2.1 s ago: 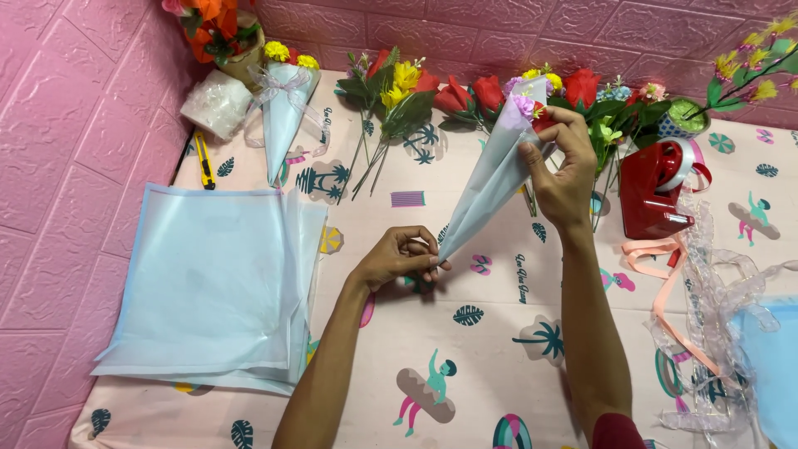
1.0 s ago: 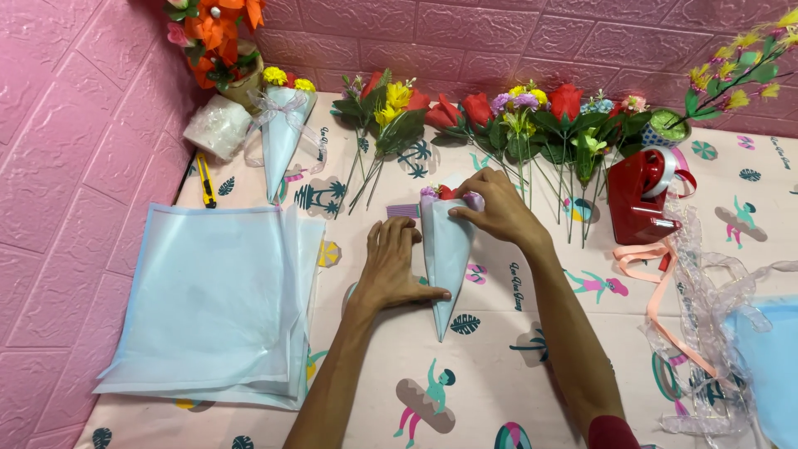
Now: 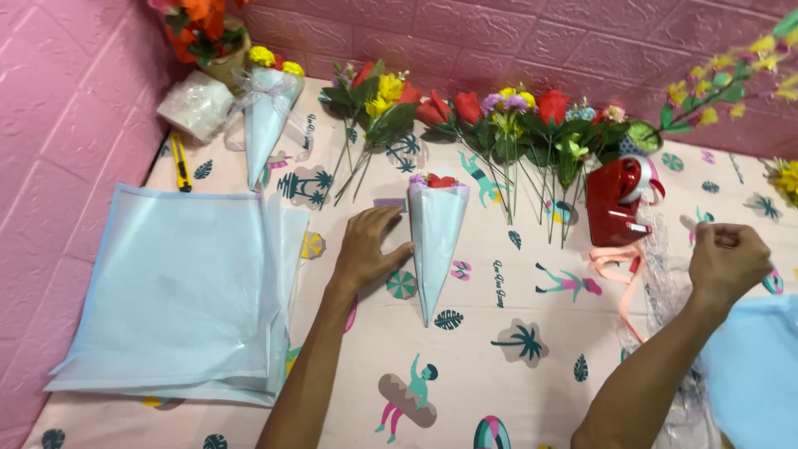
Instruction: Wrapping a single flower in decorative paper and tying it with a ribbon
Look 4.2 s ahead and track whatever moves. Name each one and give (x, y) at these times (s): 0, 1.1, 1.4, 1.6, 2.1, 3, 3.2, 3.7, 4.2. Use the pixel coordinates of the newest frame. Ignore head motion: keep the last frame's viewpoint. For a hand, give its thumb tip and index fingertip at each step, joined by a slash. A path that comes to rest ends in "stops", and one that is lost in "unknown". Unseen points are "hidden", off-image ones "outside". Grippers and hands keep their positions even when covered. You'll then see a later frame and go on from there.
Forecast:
sheer pale pink ribbon: hidden (652, 237) (662, 214) (665, 220) (683, 219) (495, 262) (466, 231) (433, 226) (433, 226)
left hand: (414, 246)/(403, 209) (402, 244)/(400, 216) (401, 245)/(400, 220) (401, 244)/(400, 220) (401, 244)/(400, 223) (444, 265)/(450, 242) (395, 230)/(395, 221) (348, 213)/(354, 203) (351, 217)/(359, 210)
right hand: (710, 225)/(711, 230) (658, 231)/(654, 226) (672, 220)/(681, 214) (668, 218)/(685, 232) (685, 212)/(699, 224) (454, 261)/(451, 265) (493, 225)/(479, 224) (642, 212)/(657, 222) (682, 223)/(692, 222)

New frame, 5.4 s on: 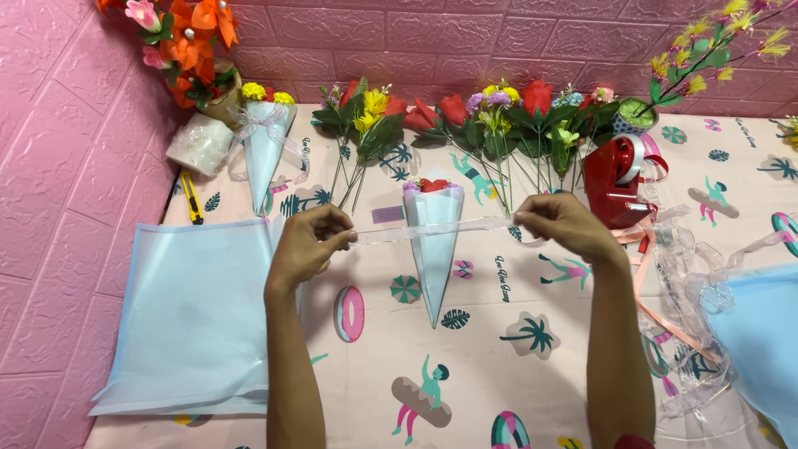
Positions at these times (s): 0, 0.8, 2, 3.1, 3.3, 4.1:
left hand: (356, 239)/(355, 229) (373, 213)/(376, 212) (428, 249)/(436, 222) (418, 232)/(423, 237) (417, 218)/(424, 227) (423, 236)/(430, 244)
right hand: (517, 217)/(517, 231) (439, 209)/(431, 185) (459, 238)/(457, 241) (481, 226)/(475, 229) (478, 247)/(475, 251) (475, 238)/(470, 245)

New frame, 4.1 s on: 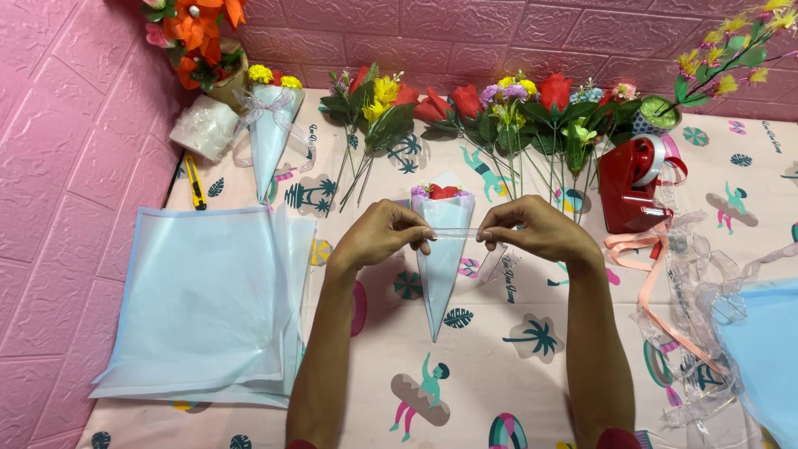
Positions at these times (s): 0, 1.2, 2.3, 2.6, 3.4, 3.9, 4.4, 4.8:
sheer pale pink ribbon: (455, 233) (459, 217) (445, 221) (449, 200) (449, 202) (459, 199) (458, 207) (456, 208)
left hand: (429, 234)/(436, 241) (428, 188)/(437, 199) (410, 227)/(404, 244) (409, 177)/(414, 191) (430, 181)/(441, 183) (454, 197)/(461, 184) (460, 204)/(457, 197) (454, 214)/(453, 210)
right hand: (484, 238)/(478, 244) (475, 224)/(471, 225) (476, 216)/(473, 219) (471, 222)/(470, 227) (476, 200)/(469, 209) (467, 197)/(456, 196) (463, 204)/(463, 199) (455, 204)/(454, 201)

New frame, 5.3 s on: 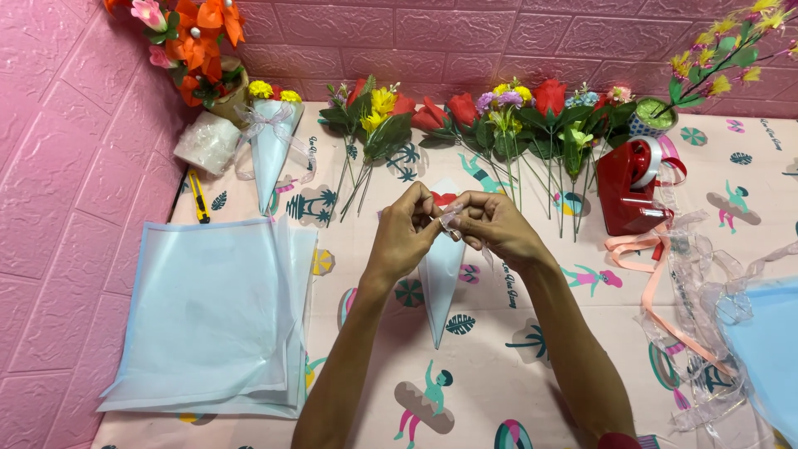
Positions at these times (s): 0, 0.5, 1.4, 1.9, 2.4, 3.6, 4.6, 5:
left hand: (446, 220)/(431, 215) (441, 201)/(443, 198) (441, 207)/(444, 205) (446, 212)/(447, 209) (436, 204)/(438, 202) (434, 206)/(435, 203) (441, 210)/(437, 206) (434, 221)/(423, 182)
right hand: (446, 219)/(446, 214) (454, 200)/(455, 204) (449, 218)/(454, 207) (457, 212)/(446, 199) (448, 207)/(448, 186) (457, 213)/(463, 209) (466, 225)/(468, 220) (470, 209)/(471, 225)

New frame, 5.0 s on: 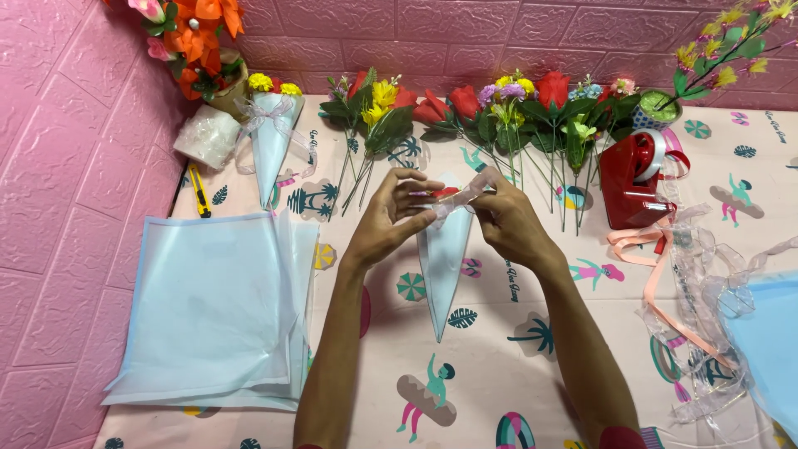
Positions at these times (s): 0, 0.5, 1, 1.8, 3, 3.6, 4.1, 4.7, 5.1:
left hand: (437, 218)/(425, 178) (437, 237)/(428, 202) (448, 210)/(450, 200) (444, 206)/(447, 208) (449, 213)/(447, 203) (444, 208)/(442, 188) (426, 202)/(427, 198) (448, 219)/(452, 213) (433, 189)/(438, 185)
right hand: (473, 205)/(473, 221) (472, 199)/(466, 190) (465, 211)/(459, 208) (465, 191)/(456, 193) (456, 201)/(457, 203) (463, 199)/(460, 196) (473, 203)/(472, 202) (469, 205)/(465, 207) (450, 216)/(449, 203)

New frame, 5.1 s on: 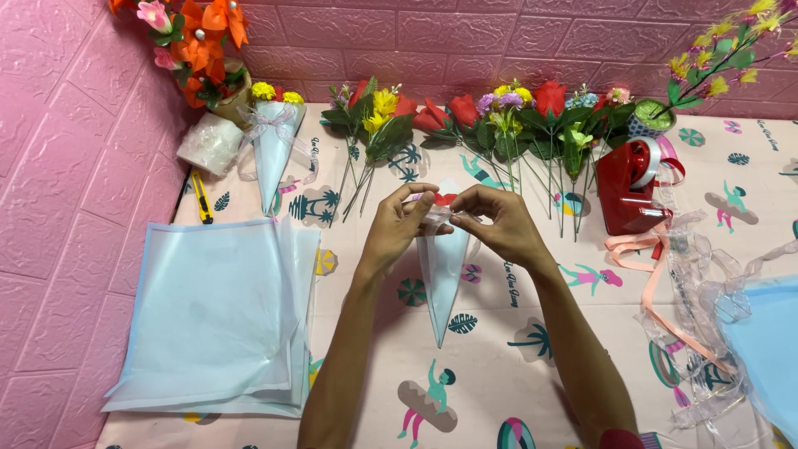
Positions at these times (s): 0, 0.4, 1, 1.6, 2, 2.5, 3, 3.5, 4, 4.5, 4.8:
left hand: (433, 193)/(439, 189) (452, 230)/(441, 194) (444, 206)/(443, 196) (449, 211)/(444, 202) (458, 220)/(455, 203) (454, 212)/(448, 197) (445, 216)/(447, 201) (451, 216)/(446, 206) (454, 218)/(448, 206) (453, 222)/(449, 214) (455, 221)/(453, 215)
right hand: (451, 219)/(449, 207) (454, 206)/(451, 207) (464, 204)/(470, 195) (475, 193)/(469, 203) (469, 209)/(469, 208) (473, 187)/(466, 179) (466, 219)/(466, 209) (467, 204)/(465, 205) (466, 210)/(461, 203) (465, 216)/(463, 219) (464, 214)/(461, 215)

